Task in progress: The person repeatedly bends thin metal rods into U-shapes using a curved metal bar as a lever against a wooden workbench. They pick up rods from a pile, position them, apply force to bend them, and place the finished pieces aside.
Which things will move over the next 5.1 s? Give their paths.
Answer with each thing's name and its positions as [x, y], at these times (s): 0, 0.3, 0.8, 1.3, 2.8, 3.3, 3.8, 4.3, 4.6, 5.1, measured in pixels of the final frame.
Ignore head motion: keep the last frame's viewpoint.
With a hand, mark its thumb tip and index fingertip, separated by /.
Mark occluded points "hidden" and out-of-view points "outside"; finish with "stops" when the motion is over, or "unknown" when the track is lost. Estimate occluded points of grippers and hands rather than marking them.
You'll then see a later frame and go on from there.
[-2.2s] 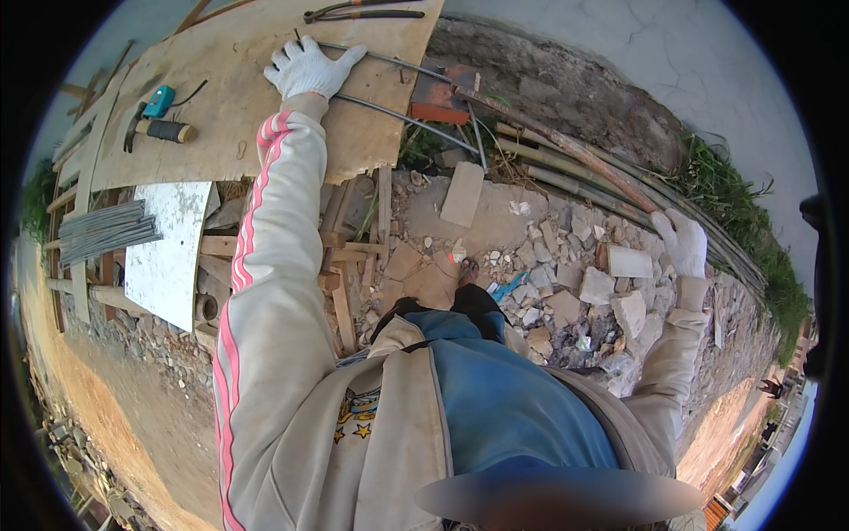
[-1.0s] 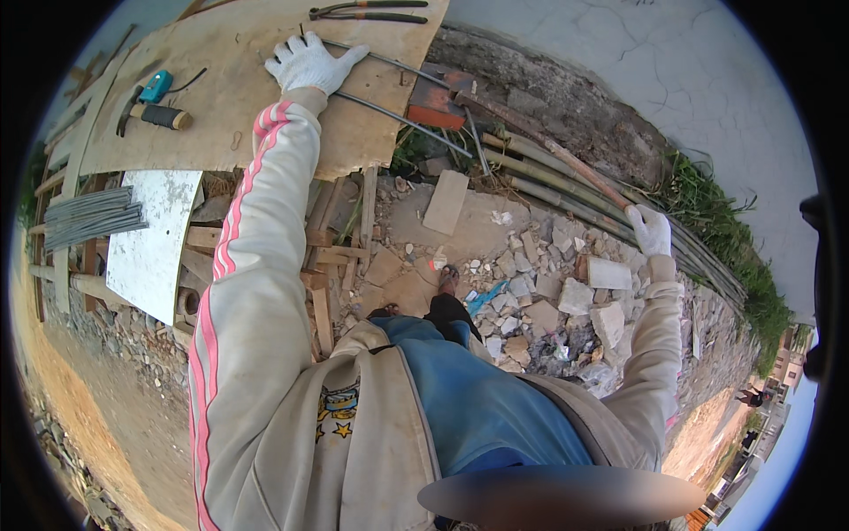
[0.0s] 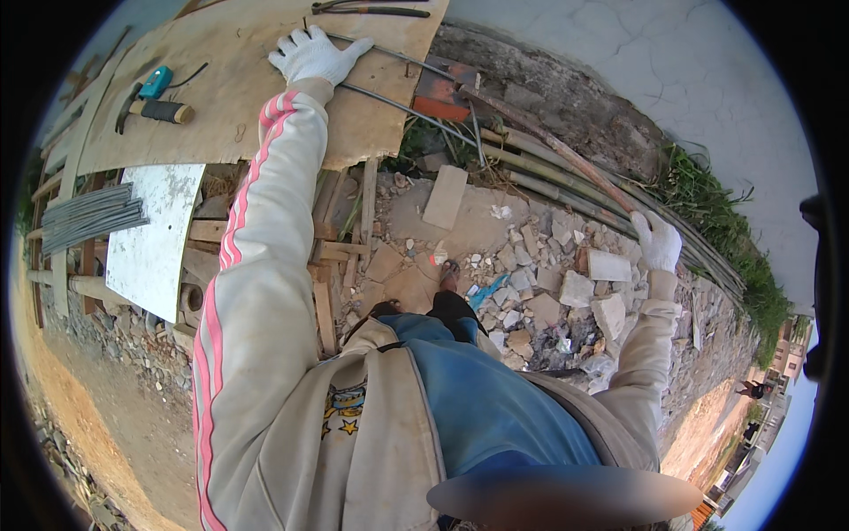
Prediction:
long rusty metal bending bar: [568, 153] [563, 163] [558, 189] [576, 174] [562, 197] [529, 221] [513, 221] [529, 211] [539, 186] [504, 137]
metal rod bent into a rectangular loop: [387, 77] [387, 72] [393, 68] [394, 72] [391, 70] [383, 68] [381, 64] [382, 70] [375, 72] [362, 88]
left hand: [366, 44]/[309, 26] [367, 43]/[310, 26] [373, 41]/[314, 21] [373, 44]/[315, 25] [374, 41]/[315, 23] [374, 42]/[314, 23] [371, 40]/[312, 22] [371, 42]/[314, 25] [364, 43]/[323, 24] [362, 61]/[339, 46]
right hand: [633, 213]/[642, 223] [624, 231]/[634, 242] [594, 261]/[604, 265] [631, 250]/[641, 261] [609, 294]/[617, 285] [553, 313]/[565, 329] [533, 319]/[546, 338] [553, 311]/[568, 319] [566, 297]/[571, 312] [486, 156]/[481, 162]

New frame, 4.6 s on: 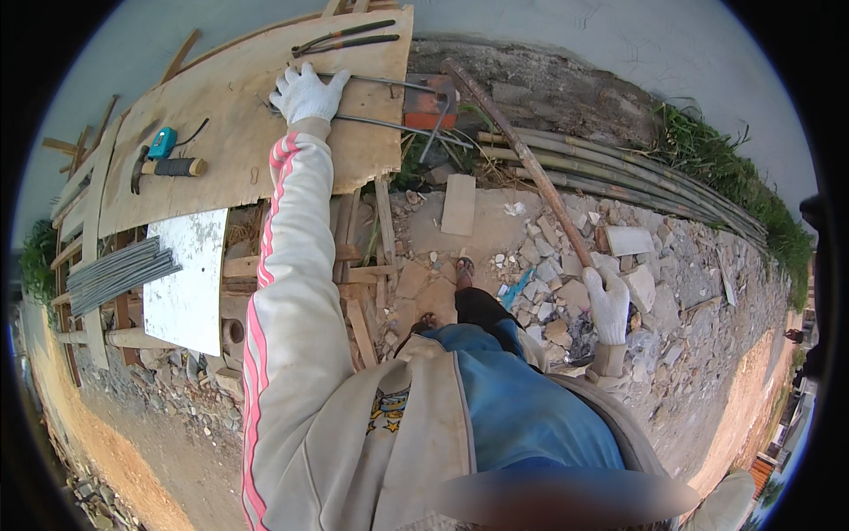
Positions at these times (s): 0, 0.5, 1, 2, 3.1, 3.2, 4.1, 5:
long rusty metal bending bar: [537, 173] [494, 134] [462, 111] [476, 79] [474, 80] [482, 79] [525, 97] [513, 83]
metal rod bent into a rectangular loop: [363, 100] [356, 117] [356, 111] [355, 102] [363, 115] [364, 114] [354, 115] [352, 121]
left hand: [347, 75]/[306, 65] [349, 92]/[325, 82] [338, 88]/[315, 82] [332, 128]/[311, 114] [360, 87]/[311, 77] [359, 87]/[309, 77] [345, 84]/[288, 87] [344, 84]/[287, 86]
right hand: [585, 271]/[594, 285] [481, 155]/[479, 162] [455, 135]/[449, 141] [463, 105]/[464, 110] [470, 111]/[473, 111] [484, 109]/[489, 109] [554, 96]/[561, 98] [536, 75]/[540, 70]

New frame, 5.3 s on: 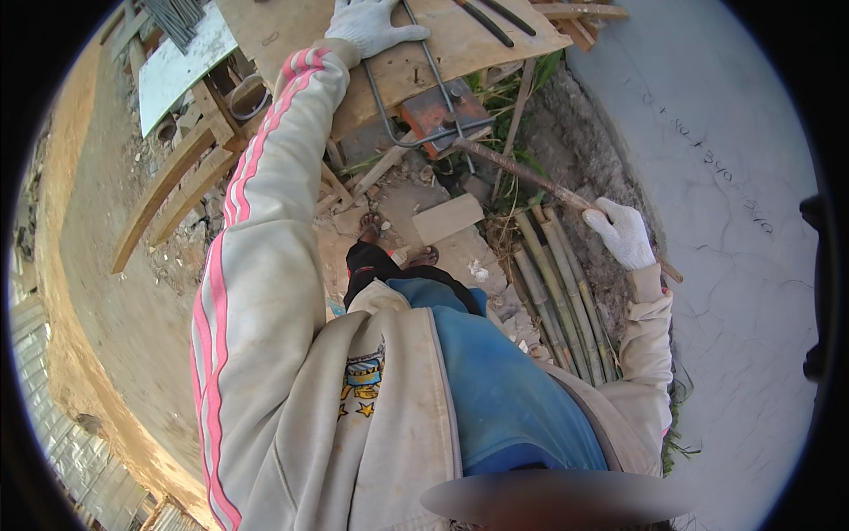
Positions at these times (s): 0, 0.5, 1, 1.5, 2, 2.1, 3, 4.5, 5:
long rusty metal bending bar: [564, 195] [566, 199] [511, 254] [447, 280] [451, 302] [450, 302] [392, 310] [316, 248] [305, 215]
metal rod bent into a rectangular loop: [401, 69] [409, 67] [431, 65] [440, 64] stops
left hand: [426, 34]/outside [429, 33]/outside [446, 33]/outside [460, 39]/[442, 3] [450, 25]/[434, 0] [452, 25]/[436, 1] [463, 66]/[463, 26] stops
right hand: [586, 214]/[599, 218] [577, 217]/[593, 225] [503, 284]/[509, 303] [431, 306]/[441, 320] [410, 414]/[411, 417] [411, 414]/[412, 416] [310, 408]/[325, 411] [224, 313]/[217, 317] [202, 251]/[203, 257]

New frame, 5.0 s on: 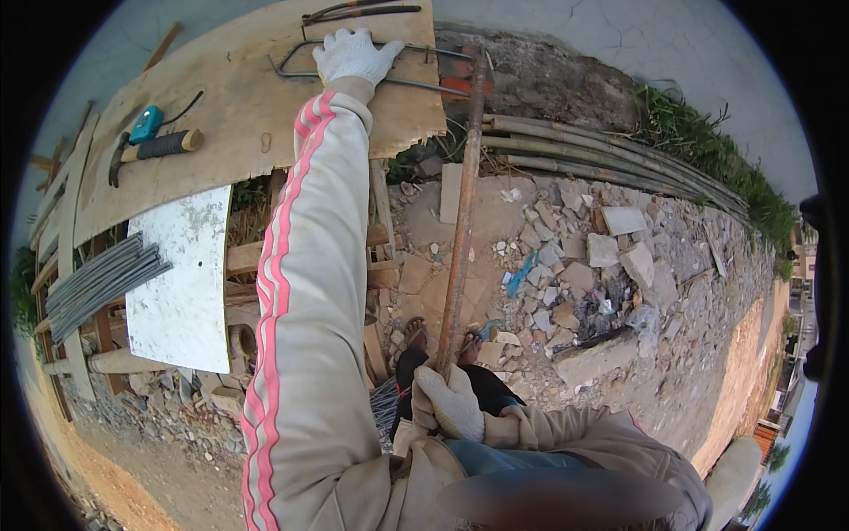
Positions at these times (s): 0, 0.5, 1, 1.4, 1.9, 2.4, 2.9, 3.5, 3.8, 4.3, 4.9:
long rusty metal bending bar: [463, 226] [427, 211] [457, 232] [520, 139] [619, 213] [588, 185] [551, 88] [523, 90] [511, 67] [512, 35] [476, 65]
metal rod bent into a rectangular loop: [378, 65] [377, 65] [377, 65] [368, 70] [347, 72] [335, 97] outside [596, 3] [640, 53] [505, 150] [441, 156]
left hand: [400, 46]/[362, 36] [400, 47]/[364, 39] [378, 32]/[355, 28] [316, 60]/[284, 61] [277, 74]/[252, 73] [231, 82]/[229, 89] outside outside [646, 59]/[587, 22] [471, 285]/[426, 255] [408, 277]/[397, 268]
right hand: [419, 370]/[423, 377] [347, 359]/[351, 366] [408, 387]/[415, 395] [453, 368]/[461, 357] [609, 234]/[609, 232] [577, 194]/[582, 205] [538, 86]/[533, 76] [507, 86]/[496, 88] [501, 77]/[495, 82] [507, 49]/[496, 52] [473, 80]/[473, 85]

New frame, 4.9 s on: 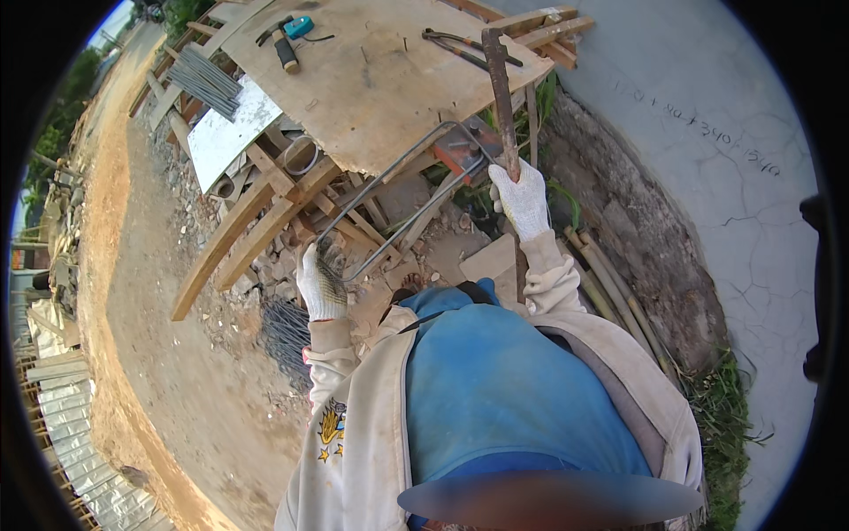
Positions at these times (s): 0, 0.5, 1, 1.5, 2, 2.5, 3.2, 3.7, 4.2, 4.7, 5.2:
long rusty metal bending bar: [512, 159] [519, 161] [527, 166] [539, 182] [530, 167] [519, 156] [521, 163] [538, 186] [584, 254] [568, 255] [588, 219]
left hand: [310, 244]/[317, 236] [303, 233]/[322, 239] [308, 225]/[323, 236] [297, 217]/[310, 229] [307, 226]/[319, 238] [306, 218]/[318, 228] [305, 213]/[316, 224] [305, 208]/[317, 223] [301, 206]/[312, 220] [299, 201]/[310, 216] [302, 201]/[312, 210]
right hand: [492, 168]/[495, 174] [495, 171]/[499, 179] [502, 178]/[505, 184] [508, 189]/[509, 197] [503, 175]/[508, 183] [496, 163]/[503, 173] [495, 167]/[504, 182] [519, 182]/[533, 183] [576, 255]/[586, 260] [556, 259]/[574, 259] [580, 224]/[596, 232]

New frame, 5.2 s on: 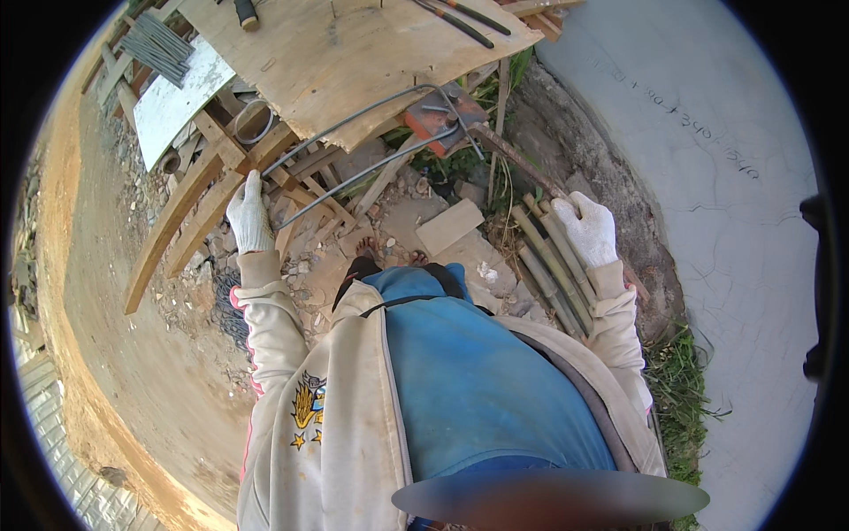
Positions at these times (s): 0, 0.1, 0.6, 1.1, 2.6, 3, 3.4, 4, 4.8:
long rusty metal bending bar: [564, 199] [566, 193] [574, 165] [573, 167] [590, 241] [578, 241] [498, 280] [516, 272] [446, 308]
left hand: [254, 172]/[264, 181] [254, 172]/[264, 181] [254, 173]/[264, 185] [251, 173]/[262, 184] [281, 162]/[293, 177] [287, 165]/[297, 180] [289, 167]/[299, 182] [282, 164]/[294, 180] [305, 161]/[312, 175]
right hand: [555, 204]/[570, 212] [558, 198]/[576, 205] [564, 174]/[589, 175] [560, 174]/[586, 175] [553, 215]/[582, 233] [550, 223]/[574, 242] [487, 241]/[507, 273] [505, 388]/[503, 394] [408, 383]/[419, 391]

